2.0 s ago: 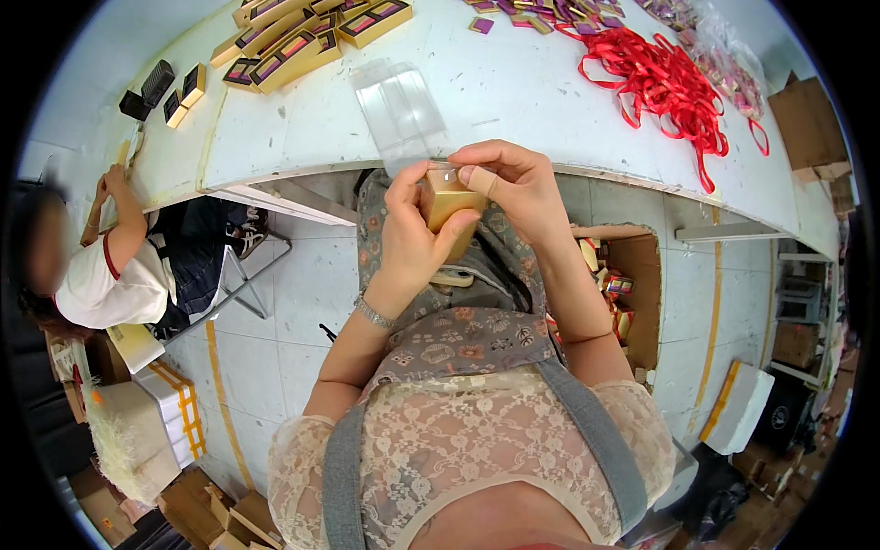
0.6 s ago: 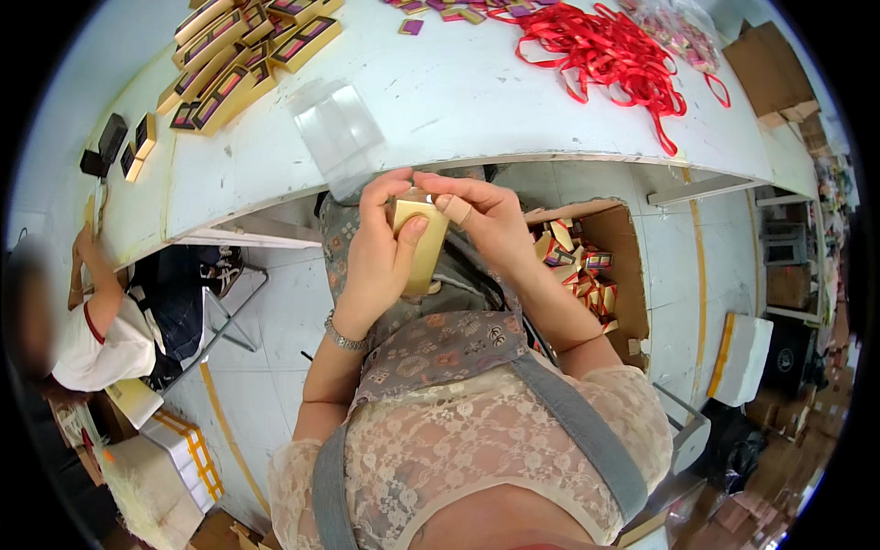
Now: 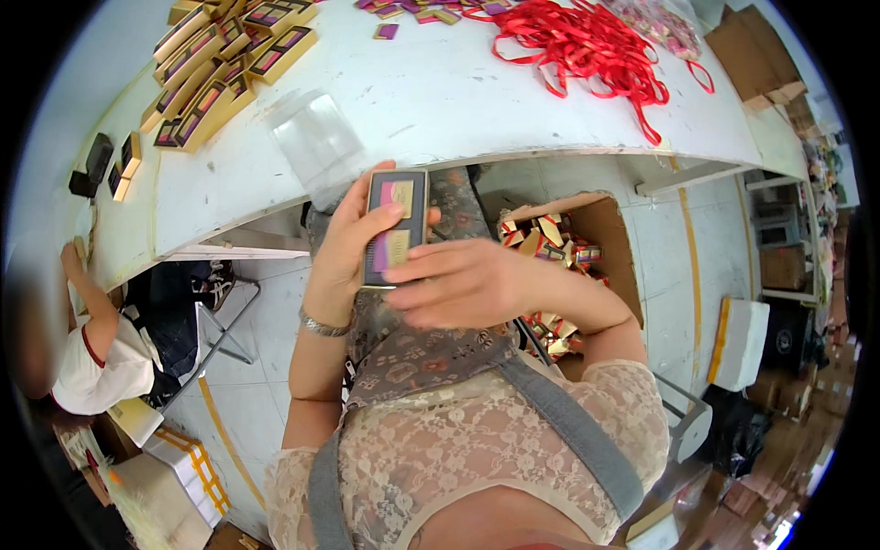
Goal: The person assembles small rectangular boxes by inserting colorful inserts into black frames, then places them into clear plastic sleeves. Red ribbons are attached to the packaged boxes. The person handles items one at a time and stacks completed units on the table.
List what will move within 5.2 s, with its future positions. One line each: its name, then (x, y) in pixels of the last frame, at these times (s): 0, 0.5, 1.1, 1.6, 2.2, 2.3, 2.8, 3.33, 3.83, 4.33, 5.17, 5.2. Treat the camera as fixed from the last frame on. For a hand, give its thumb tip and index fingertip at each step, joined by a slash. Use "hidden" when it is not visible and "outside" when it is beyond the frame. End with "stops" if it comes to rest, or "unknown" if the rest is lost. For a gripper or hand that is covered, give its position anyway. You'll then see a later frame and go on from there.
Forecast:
gold and black box in clear sleeve: (396, 228) (375, 201) (380, 154) (314, 158) (290, 122) (294, 122) (298, 146) hidden hidden hidden hidden hidden
red ribbon loop: hidden (505, 37) (357, 130) (317, 118) (316, 175) (343, 161) (346, 162) hidden hidden hidden hidden hidden
clear plastic sleeve: hidden hidden hidden hidden hidden hidden hidden (321, 133) (329, 147) (329, 175) (372, 229) (373, 229)
left hand: (384, 198)/(385, 160) (348, 174)/(350, 146) (337, 103)/(367, 97) (280, 119)/(275, 102) (256, 100)/(258, 94) (264, 101)/(251, 103) (280, 129)/(232, 137) (328, 167)/(312, 154) (277, 135)/(261, 124) (297, 154)/(261, 122) (360, 203)/(342, 179) (358, 205)/(339, 180)
right hand: (439, 302)/(430, 296) (512, 29)/(510, 30) (365, 133)/(371, 131) (368, 208)/(354, 168) (357, 164)/(345, 166) (360, 158)/(349, 161) (373, 158)/(370, 169) (365, 132)/(393, 116) (336, 114)/(342, 110) (358, 199)/(352, 137) (362, 164)/(354, 158) (363, 166)/(355, 160)

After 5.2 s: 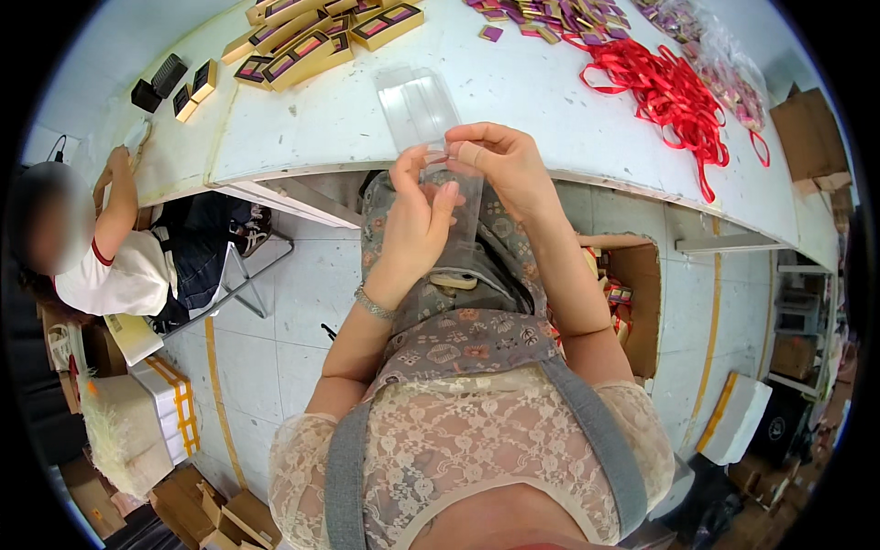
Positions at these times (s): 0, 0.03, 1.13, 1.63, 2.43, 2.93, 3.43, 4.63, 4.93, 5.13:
clear plastic sleeve: (451, 206) (452, 207) (279, 175) (392, 169) (465, 228) (461, 225) (475, 235) (466, 106) (449, 102) (423, 127)
gold and black box with colorful inserts: (294, 60) (294, 60) (329, 157) (374, 153) (469, 224) (461, 223) (490, 226) (474, 104) (456, 100) (430, 125)
red ribbon loop: hidden hidden hidden hidden hidden hidden hidden (511, 68) (502, 66) (495, 80)
left hand: (448, 179)/(434, 153) (446, 180)/(431, 153) (207, 186)/(229, 145) (309, 142)/(354, 112) (472, 196)/(456, 172) (459, 195)/(443, 172) (472, 213)/(465, 197) (520, 98)/(450, 50) (489, 83)/(420, 52) (397, 65)/(421, 52)
right hand: (459, 144)/(451, 138) (460, 146)/(450, 139) (397, 166)/(349, 145) (433, 188)/(447, 103) (472, 170)/(476, 168) (472, 185)/(465, 167) (482, 228)/(484, 213) (482, 37)/(467, 50) (486, 19)/(462, 32) (506, 20)/(495, 44)

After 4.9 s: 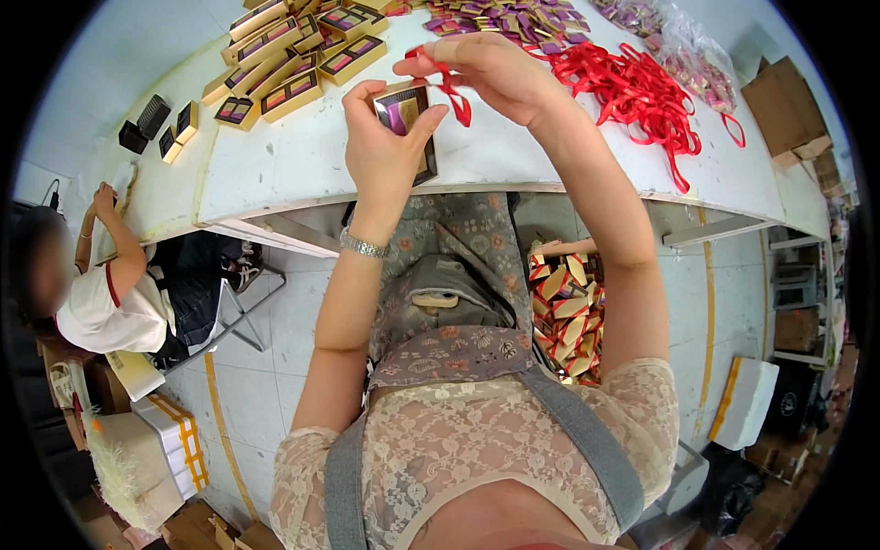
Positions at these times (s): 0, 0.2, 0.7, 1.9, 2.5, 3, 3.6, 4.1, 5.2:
clear plastic sleeve: (407, 131) (384, 158) (342, 208) (339, 214) (370, 190) (410, 169) (343, 165) (358, 167) (357, 150)
gold and black box with colorful inserts: (407, 131) (384, 158) (342, 208) (339, 214) (370, 190) (410, 169) (343, 165) (358, 167) (357, 150)
red ribbon loop: (451, 91) (446, 105) (519, 166) (417, 120) (436, 118) (418, 128) (350, 145) (364, 154) (399, 187)
left hand: (442, 108)/(376, 86) (353, 103)/(377, 86) (283, 199)/(339, 125) (306, 217)/(345, 153) (377, 153)/(365, 132) (419, 130)/(372, 104) (296, 129)/(321, 120) (301, 130)/(310, 115) (337, 118)/(313, 120)
right hand: (429, 47)/(411, 62) (448, 45)/(442, 70) (489, 81)/(438, 84) (502, 88)/(464, 85) (464, 95)/(443, 72) (414, 114)/(392, 85) (395, 215)/(392, 177) (398, 218)/(393, 174) (414, 189)/(401, 194)

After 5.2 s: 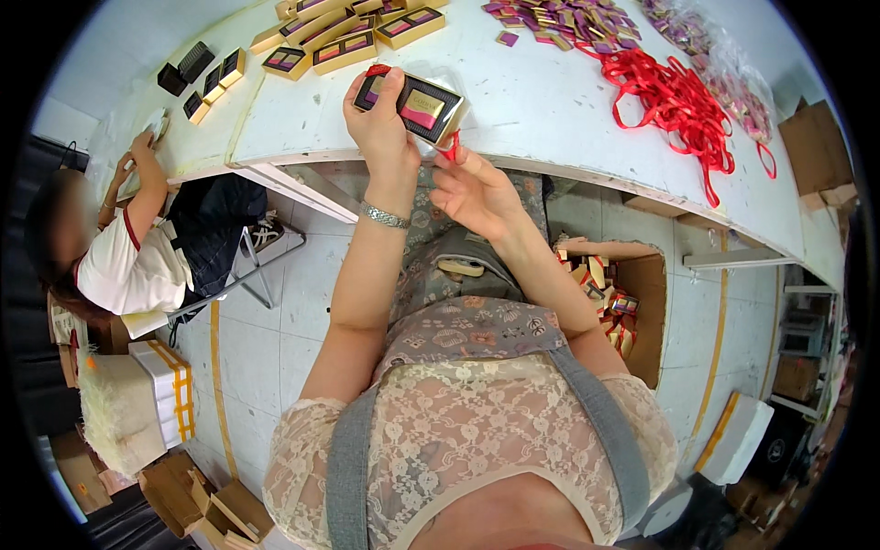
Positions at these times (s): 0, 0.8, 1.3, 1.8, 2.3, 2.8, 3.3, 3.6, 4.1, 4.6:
clear plastic sleeve: (410, 106) (561, 257) hidden hidden hidden hidden hidden hidden hidden hidden
gold and black box with colorful inserts: (410, 106) (561, 257) hidden hidden hidden hidden hidden hidden hidden hidden
red ribbon loop: (447, 146) (538, 252) hidden hidden hidden hidden hidden hidden hidden hidden
clear plastic sleeve: hidden (437, 103) (434, 106) (451, 114) (450, 35) (448, 47) (433, 56) (381, 42) (429, 36) (425, 37)
gold and black box with colorful inserts: (410, 26) (410, 26) (410, 26) (410, 26) (410, 26) (410, 26) (410, 26) (405, 26) (478, 38) (479, 50)
left hand: (396, 71)/(370, 72) (435, 144)/(433, 139) (418, 122)/(399, 105) (412, 104)/(414, 86) (455, 63)/(428, 40) (458, 85)/(439, 62) (444, 90)/(425, 72) (391, 60)/(350, 33) (450, 80)/(412, 26) (427, 63)/(390, 38)
right hand: (462, 149)/(449, 153) (557, 213)/(556, 203) (461, 95)/(472, 92) (480, 148)/(471, 112) (455, 71)/(467, 38) (459, 62)/(458, 59) (446, 82)/(435, 71) (400, 30)/(385, 10) (436, 31)/(426, 17) (457, 62)/(447, 34)

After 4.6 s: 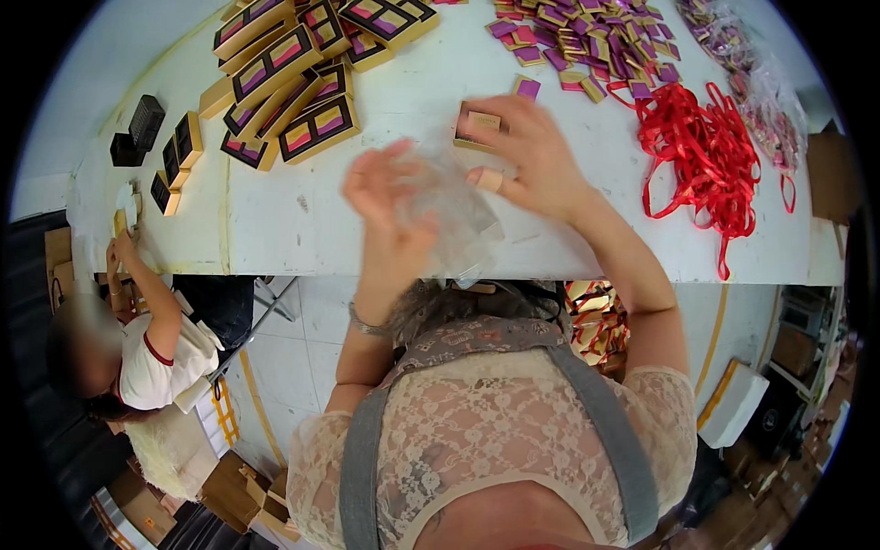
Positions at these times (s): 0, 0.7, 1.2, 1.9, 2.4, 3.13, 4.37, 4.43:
clear plastic sleeve: (433, 206) (407, 171) (547, 221) (528, 254) (552, 274) (509, 278) (454, 164) (462, 166)
gold and black box with colorful inserts: (492, 129) (446, 180) (527, 206) (508, 252) (518, 266) (488, 269) (447, 155) (455, 157)
red ribbon loop: hidden hidden hidden hidden hidden (555, 171) (462, 140) (470, 137)
left hand: (435, 205)/(376, 151) (306, 154)/(344, 113) (541, 231)/(506, 166) (524, 244)/(507, 202) (529, 250)/(524, 197) (498, 254)/(536, 210) (404, 103)/(423, 96) (412, 109)/(421, 100)
right hand: (469, 175)/(453, 134) (461, 243)/(496, 163) (540, 186)/(560, 152) (535, 211)/(528, 195) (558, 320)/(564, 306) (603, 158)/(583, 143) (498, 218)/(496, 187) (494, 221)/(490, 187)

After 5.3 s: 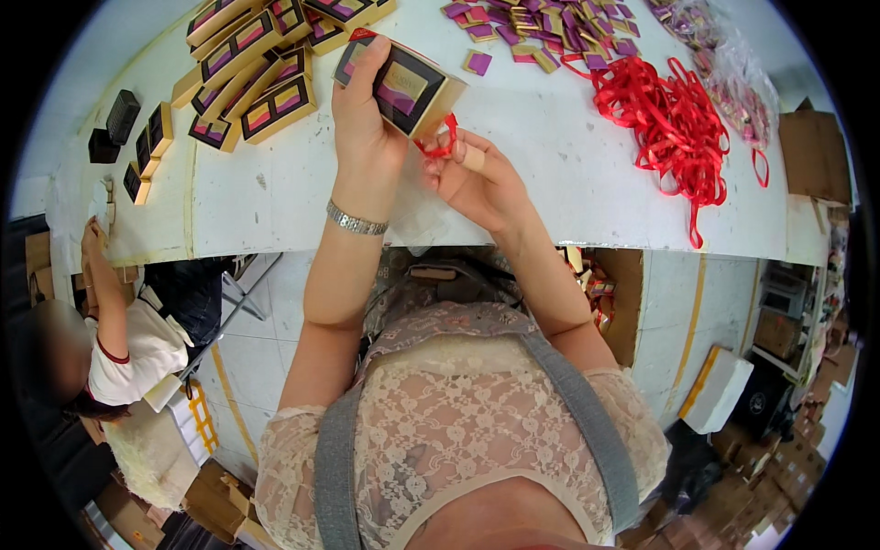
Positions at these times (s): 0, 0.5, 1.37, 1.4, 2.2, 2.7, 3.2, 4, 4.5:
clear plastic sleeve: (399, 85) (406, 85) (428, 146) (451, 171) hidden hidden hidden hidden hidden
gold and black box with colorful inserts: (399, 85) (406, 85) (428, 146) (451, 171) hidden hidden hidden hidden hidden
red ribbon loop: (437, 143) (451, 128) (434, 109) (453, 123) hidden hidden hidden hidden hidden
clear plastic sleeve: hidden hidden hidden hidden (408, 129) (395, 138) (415, 104) (422, 189) (365, 167)
left hand: (382, 44)/(375, 47) (414, 58)/(327, 52) (432, 126)/(415, 101) (438, 143)/(416, 110) (397, 144)/(364, 115) (362, 119)/(361, 102) (386, 121)/(370, 74) (414, 177)/(390, 147) (384, 171)/(339, 133)
right hand: (456, 142)/(437, 136) (478, 127)/(465, 141) (468, 157)/(457, 124) (494, 179)/(480, 144) (422, 149)/(450, 116) (422, 155)/(414, 133) (415, 147)/(443, 80) (422, 142)/(416, 135) (362, 118)/(361, 100)

